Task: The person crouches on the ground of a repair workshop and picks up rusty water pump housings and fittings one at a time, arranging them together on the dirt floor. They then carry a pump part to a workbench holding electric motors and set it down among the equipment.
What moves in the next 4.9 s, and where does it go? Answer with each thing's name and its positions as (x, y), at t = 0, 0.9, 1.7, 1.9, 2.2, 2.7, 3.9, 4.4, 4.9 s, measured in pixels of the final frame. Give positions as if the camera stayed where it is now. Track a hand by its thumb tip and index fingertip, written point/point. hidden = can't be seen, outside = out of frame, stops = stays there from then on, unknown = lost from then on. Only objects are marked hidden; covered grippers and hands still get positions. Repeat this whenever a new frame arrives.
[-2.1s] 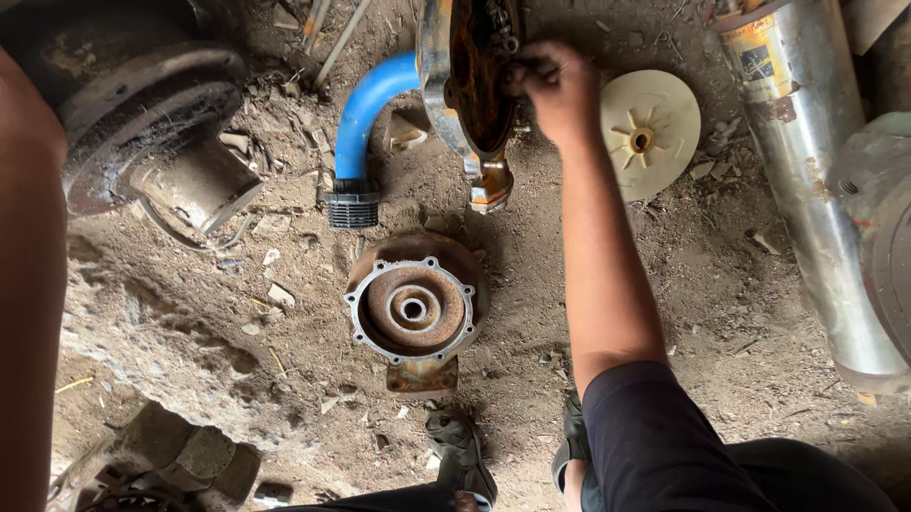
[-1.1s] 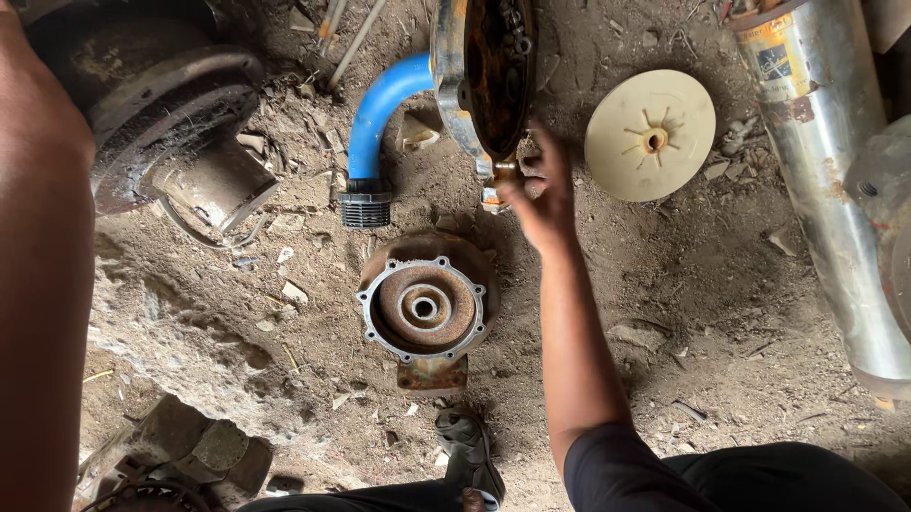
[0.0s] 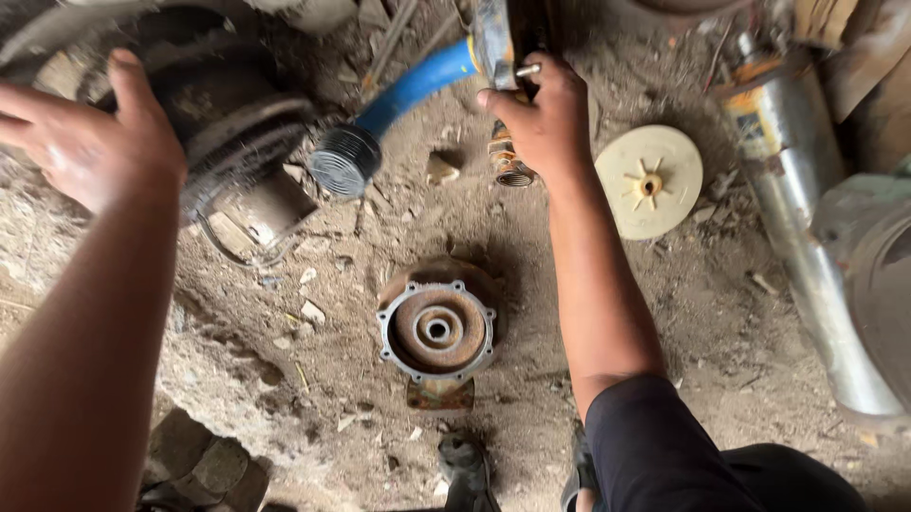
metal pump housing with blue elbow pipe: (498, 60) (476, 24) (483, 32) (486, 28) (497, 33) (544, 54) (527, 33) (477, 32) (495, 25)
right hand: (483, 101)/(503, 86) (445, 43)/outside (489, 63)/(520, 20) (457, 142)/(482, 50) (477, 122)/(486, 69) (467, 100)/(463, 53) (385, 89)/(433, 60) (361, 104)/(398, 20) (349, 53)/outside

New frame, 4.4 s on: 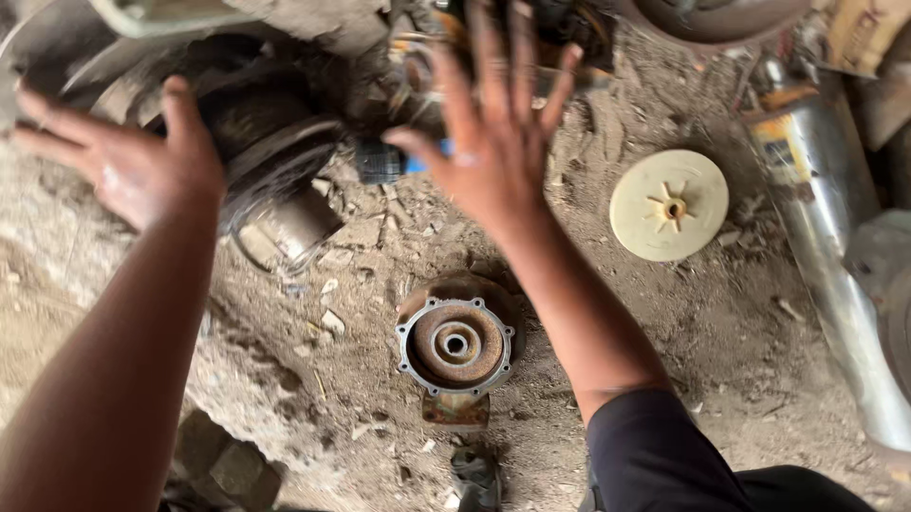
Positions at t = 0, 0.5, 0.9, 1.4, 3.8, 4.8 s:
metal pump housing with blue elbow pipe: (505, 60) (522, 51) (507, 37) (527, 54) (495, 66) (495, 66)
cream plastic impeller disc: (669, 206) (669, 206) (669, 206) (669, 206) (651, 28) (526, 18)
left hand: (165, 103)/outside (166, 108)/outside (166, 105)/outside (165, 106)/outside (167, 72)/outside (184, 90)/outside
right hand: (390, 127)/(430, 49) (379, 76)/(397, 4) (370, 62)/outside (415, 102)/(419, 37) (679, 52)/(700, 22) (591, 179)/(602, 156)

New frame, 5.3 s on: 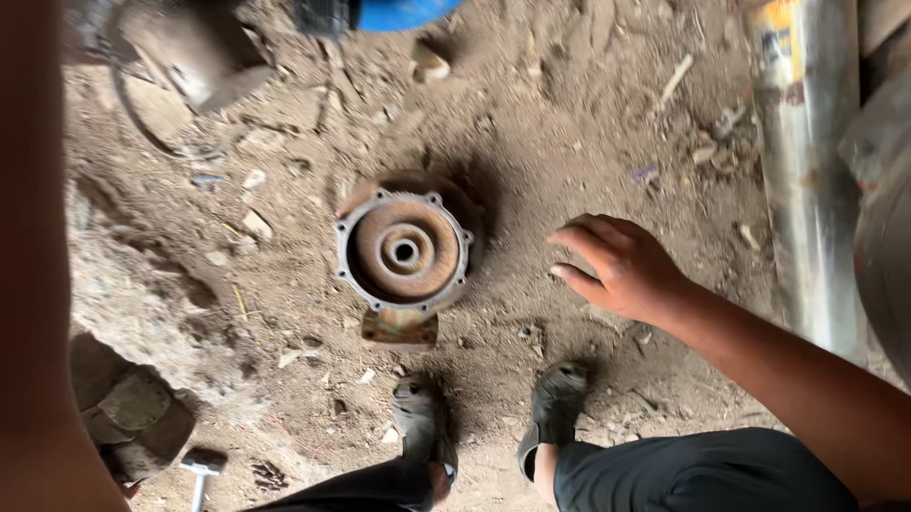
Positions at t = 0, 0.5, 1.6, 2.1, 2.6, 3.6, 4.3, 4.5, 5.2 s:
right hand: (555, 271)/(552, 240) (563, 324)/(554, 286) (660, 289)/(668, 261) (639, 271)/(645, 246) (640, 291)/(653, 277) (512, 221)/(522, 208) (395, 267)/(397, 199) (380, 257)/(412, 161) (394, 257)/(428, 153)

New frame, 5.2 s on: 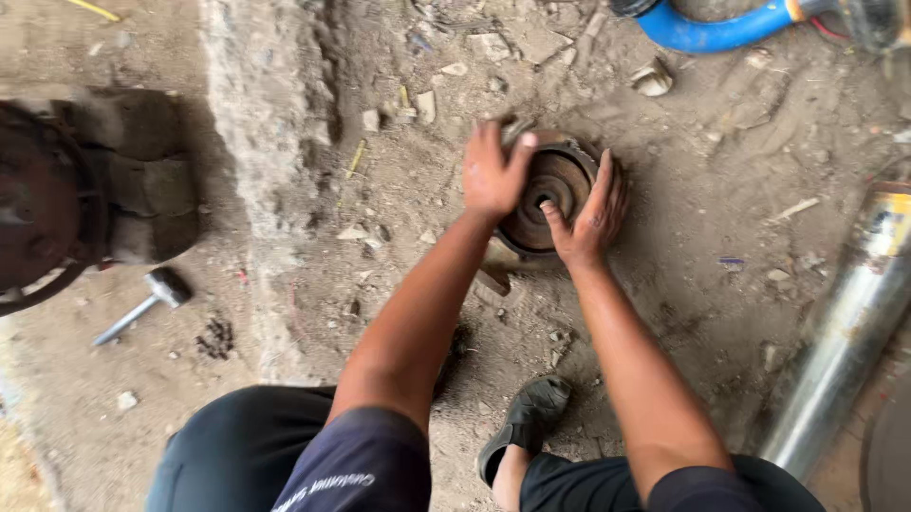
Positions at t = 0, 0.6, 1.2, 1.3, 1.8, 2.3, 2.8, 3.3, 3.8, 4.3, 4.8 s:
left hand: (528, 135)/(504, 120) (503, 141)/(611, 108) (573, 186)/(651, 188) (571, 186)/(656, 182) (570, 147)/(677, 157) (513, 290)/(587, 245) (430, 258)/(478, 196) (509, 374)/(487, 275) (518, 330)/(494, 234) stops
right hand: (553, 195)/(619, 139) (815, 262)/(737, 128) (645, 225)/(684, 130) (667, 202)/(705, 120) (672, 159)/(736, 97) (607, 269)/(611, 179) (495, 302)/(488, 270) (536, 248)/(534, 234) (546, 252)/(540, 237) (533, 269)/(532, 246) unknown

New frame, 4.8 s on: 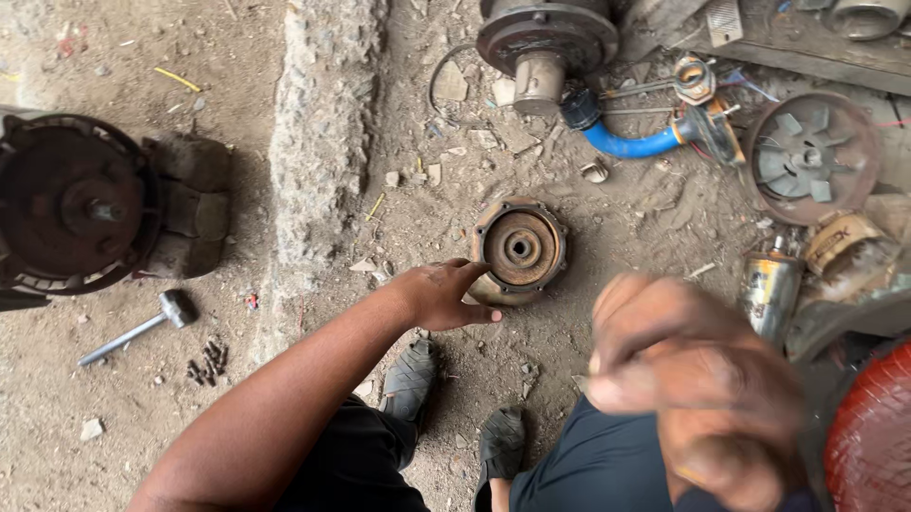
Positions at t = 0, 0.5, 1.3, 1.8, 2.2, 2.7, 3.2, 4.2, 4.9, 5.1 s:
rusty round pump impeller: (520, 247) (520, 247) (520, 247) (523, 244) (528, 238) (525, 238) (571, 236) (529, 249) stops
left hand: (502, 319)/(486, 261) (502, 323)/(486, 264) (454, 302)/(459, 247) (509, 474)/(507, 420) (513, 447)/(514, 387) (493, 470)/(493, 416) (464, 499)/(478, 409) (474, 487)/(483, 405) (470, 465)/(476, 390) (475, 457)/(480, 384)
right hand: (713, 451)/(624, 387) (593, 405)/(575, 361) (546, 294)/(554, 266) (518, 274)/(526, 222) (520, 262)/(524, 207) (519, 260)/(519, 202) (590, 233)/(576, 196) (525, 272)/(536, 220) (524, 277)/(520, 225) (519, 278)/(517, 224)

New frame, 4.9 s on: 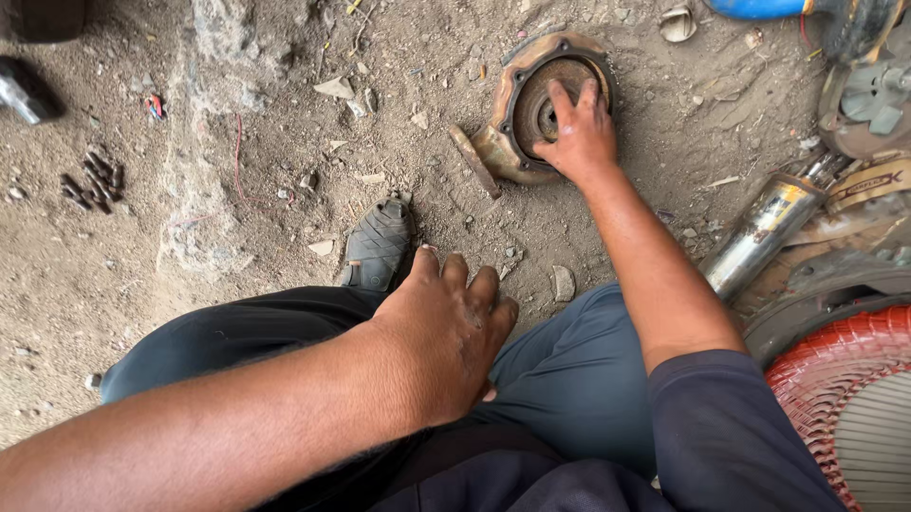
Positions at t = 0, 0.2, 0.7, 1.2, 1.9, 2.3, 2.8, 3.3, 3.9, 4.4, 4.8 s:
left hand: (488, 398)/(497, 304) (494, 389)/(503, 297) (490, 358)/(496, 273) (495, 265)/(490, 184) unknown
right hand: (536, 148)/(553, 76) (532, 148)/(551, 75) (527, 130)/(537, 54) (531, 118)/(544, 35) unknown

